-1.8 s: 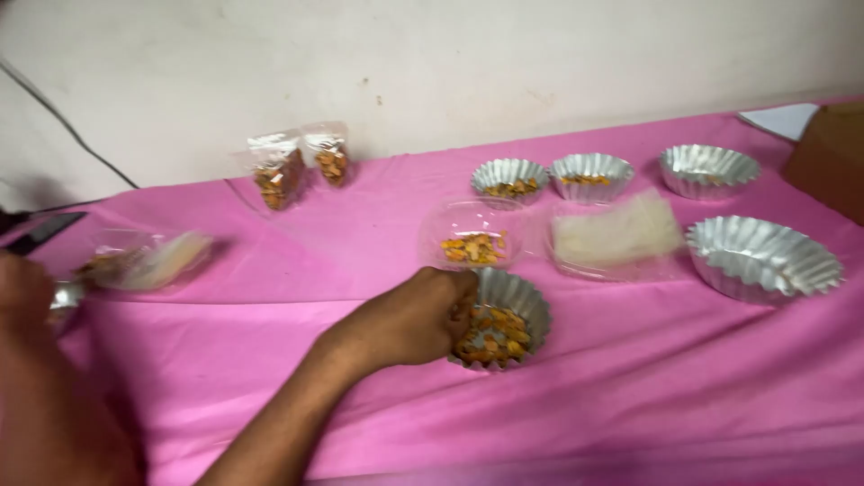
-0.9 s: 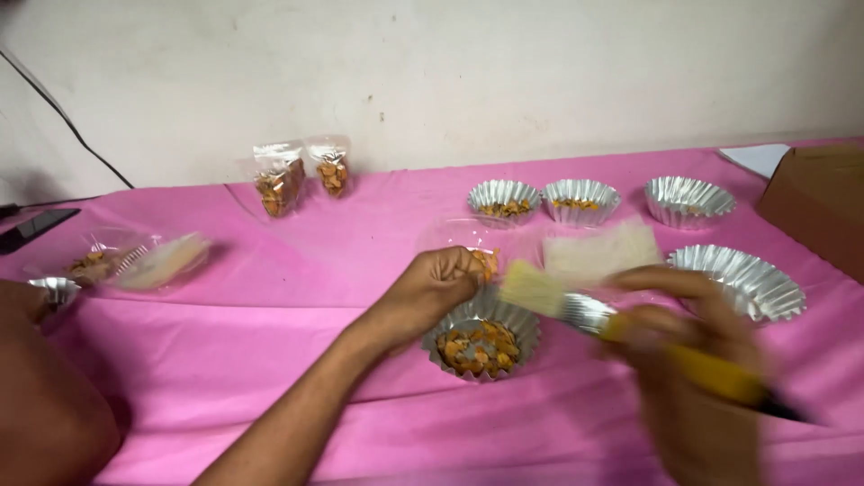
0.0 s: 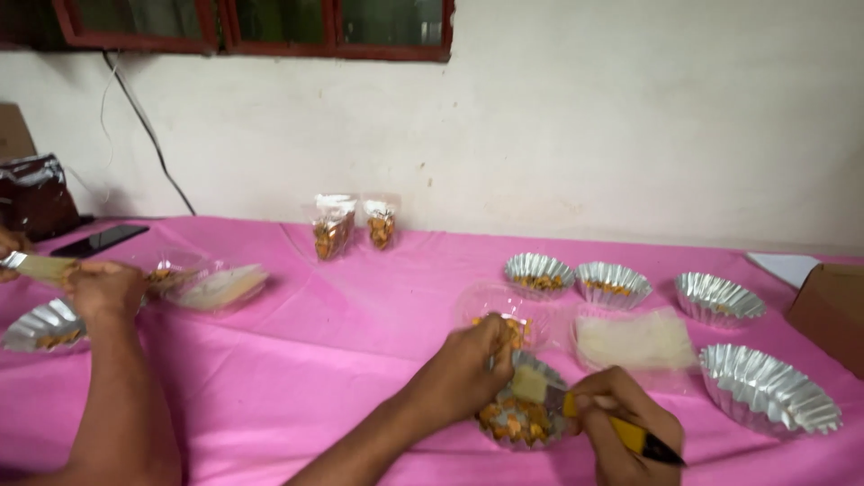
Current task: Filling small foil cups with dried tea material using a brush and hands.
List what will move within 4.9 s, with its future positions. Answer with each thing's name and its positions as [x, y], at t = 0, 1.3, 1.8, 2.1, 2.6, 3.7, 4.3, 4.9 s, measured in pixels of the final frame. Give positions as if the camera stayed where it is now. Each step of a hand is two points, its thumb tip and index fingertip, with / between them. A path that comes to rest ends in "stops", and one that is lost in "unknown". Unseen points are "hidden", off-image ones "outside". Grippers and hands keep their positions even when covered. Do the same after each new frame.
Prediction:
yellow-handled brush: [589, 412] [583, 414] [619, 411] [609, 388] [575, 364] [631, 404] [634, 402] [640, 406]
dried orange tea piece: [510, 346] [509, 341] [524, 366] [523, 361] hidden hidden hidden hidden
left hand: [500, 358]/[494, 363] [502, 375]/[493, 376] [490, 383]/[494, 388] [513, 361]/[498, 369] [537, 380]/[521, 398] [506, 305]/[512, 311] [516, 392]/[508, 403] [491, 394]/[506, 398]
right hand: [587, 396]/[574, 396] [582, 404]/[579, 385] [598, 397]/[593, 385] [589, 383]/[576, 355] [549, 365]/[546, 376] [613, 396]/[602, 384] [622, 393]/[608, 381] [630, 397]/[618, 385]

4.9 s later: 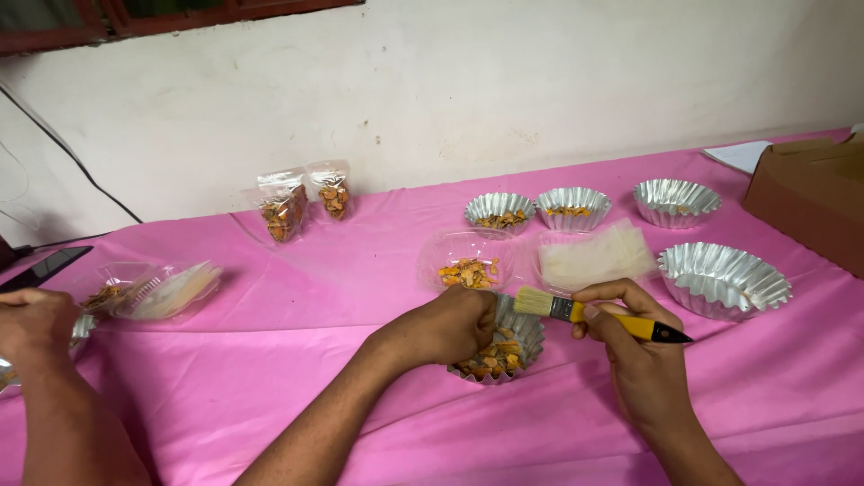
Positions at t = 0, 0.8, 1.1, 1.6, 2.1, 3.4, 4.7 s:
yellow-handled brush: [597, 316] [583, 306] [548, 327] [526, 338] [530, 317] [589, 319] [535, 326]
dried orange tea piece: hidden [479, 273] [463, 285] [459, 277] [462, 268] hidden hidden
left hand: [458, 336]/[471, 337] [484, 295]/[477, 298] [463, 294]/[459, 289] [456, 289]/[456, 285] [465, 290]/[464, 291] [469, 355]/[478, 357] [464, 285]/[473, 284]
right hand: [586, 310]/[574, 301] [570, 304]/[560, 279] [540, 313]/[522, 320] [516, 320]/[505, 325] [523, 310]/[518, 322] [584, 310]/[573, 304] [532, 317]/[520, 307]

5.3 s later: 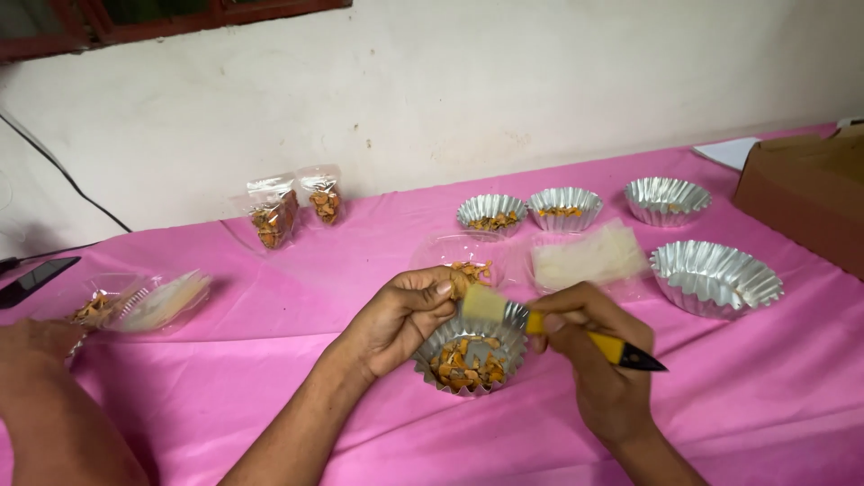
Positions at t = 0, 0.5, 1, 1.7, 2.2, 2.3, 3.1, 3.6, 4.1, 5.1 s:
yellow-handled brush: [556, 328] [583, 324] [538, 347] hidden hidden hidden [564, 354] [576, 372] [581, 366] [577, 337]
left hand: [453, 291]/[465, 288] [454, 293]/[448, 288] [455, 292]/[449, 286] [463, 260]/[464, 269] [445, 274]/[456, 270] [439, 320]/[462, 323] [469, 329]/[469, 343] [467, 327]/[467, 336] [461, 310]/[459, 323] [467, 268]/[462, 265]
right hand: [552, 322]/[531, 311] [583, 318]/[572, 299] [532, 342]/[518, 333] unknown

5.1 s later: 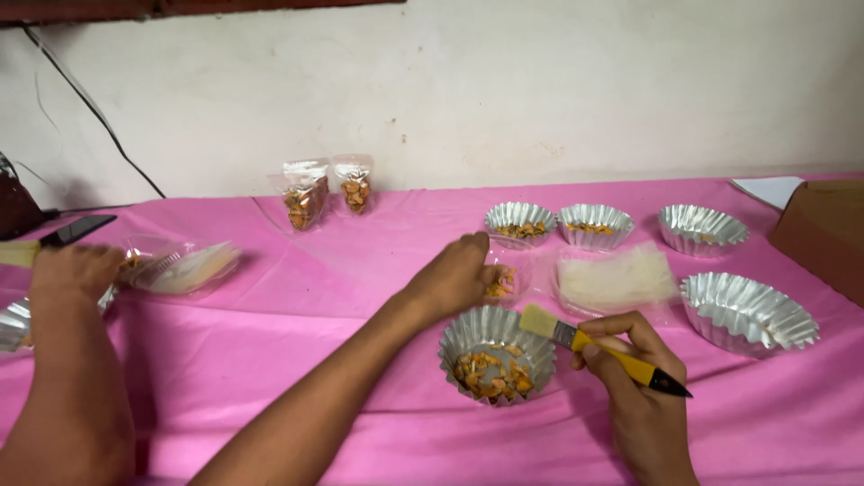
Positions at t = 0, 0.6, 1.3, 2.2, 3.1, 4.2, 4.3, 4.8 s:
yellow-handled brush: [602, 351] [558, 370] [516, 346] [523, 314] [526, 332] [615, 364] [588, 371] [546, 332]
dried orange tea piece: hidden hidden hidden hidden hidden [475, 351] [477, 346] [516, 328]
left hand: [495, 271]/[489, 267] [464, 341]/[462, 343] [458, 346]/[458, 349] [476, 356]/[480, 374] [482, 356]/[475, 384] [463, 342]/[467, 360] [463, 340]/[470, 357] [497, 342]/[504, 320]
right hand: [589, 348]/[586, 338] [546, 378]/[521, 366] [518, 394]/[511, 401] [492, 347]/[477, 338] [493, 353]/[483, 353] [593, 376]/[573, 350] [577, 374]/[550, 354] [515, 336]/[515, 348]

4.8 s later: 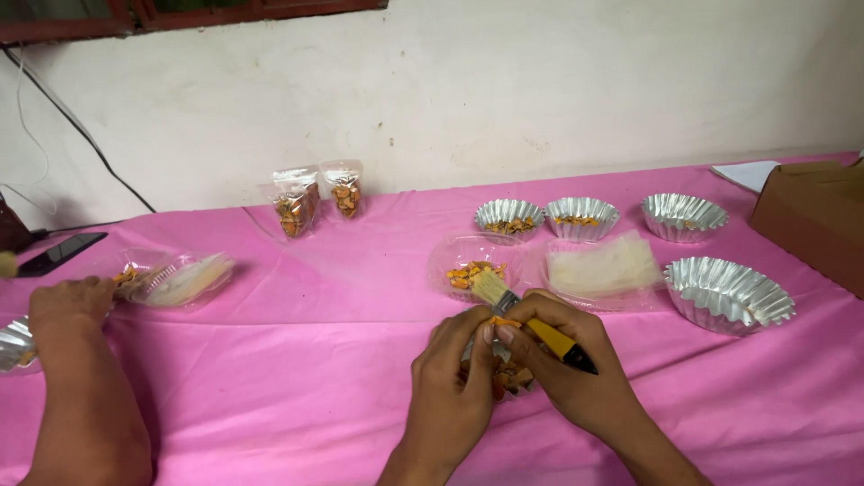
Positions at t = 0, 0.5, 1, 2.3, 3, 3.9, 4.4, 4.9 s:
yellow-handled brush: [532, 324] [551, 337] [425, 317] [423, 346] [431, 338] [428, 347] [412, 335] [407, 342]
dried orange tea piece: [502, 321] [508, 354] [530, 316] hidden hidden hidden [489, 313] [488, 312]
left hand: [485, 336]/[491, 315] [494, 359]/[505, 332] [440, 328]/[439, 307] [440, 343]/[442, 340] [450, 334]/[443, 342] [453, 342]/[436, 370] [433, 324]/[410, 362] [428, 325]/[414, 365]
right hand: [502, 329]/[503, 341] [517, 357]/[519, 370] [518, 322]/[549, 337] [490, 319]/[486, 314] [493, 309]/[498, 309] [504, 311]/[500, 304] [501, 309]/[500, 308] [497, 311]/[497, 311]

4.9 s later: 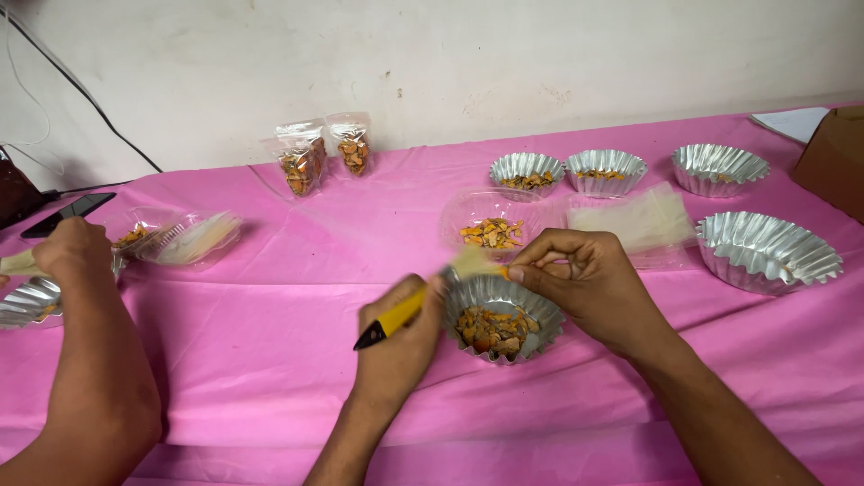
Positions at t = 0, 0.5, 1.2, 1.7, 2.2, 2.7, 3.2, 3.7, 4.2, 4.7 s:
yellow-handled brush: [416, 302] [424, 311] [446, 323] [446, 313] [418, 295] [422, 298] [423, 301] [425, 302] [429, 315] [423, 305]
dried orange tea piece: [504, 271] [509, 254] [513, 259] [513, 251] [501, 219] hidden hidden hidden hidden hidden
left hand: [439, 284]/[424, 326] [445, 298]/[432, 341] [464, 310]/[442, 345] [462, 296]/[441, 334] [436, 282]/[433, 324] [439, 289]/[432, 328] [440, 289]/[434, 330] [442, 295]/[436, 334] [450, 302]/[429, 343] [449, 294]/[429, 334]
right hand: [513, 270]/[513, 270] [514, 261]/[510, 254] [520, 266]/[516, 268] [521, 254]/[519, 258] [509, 213]/[503, 212] [521, 331]/[490, 324] [502, 343]/[469, 324] [505, 315]/[488, 314] [505, 276]/[501, 275] [512, 267]/[511, 266]

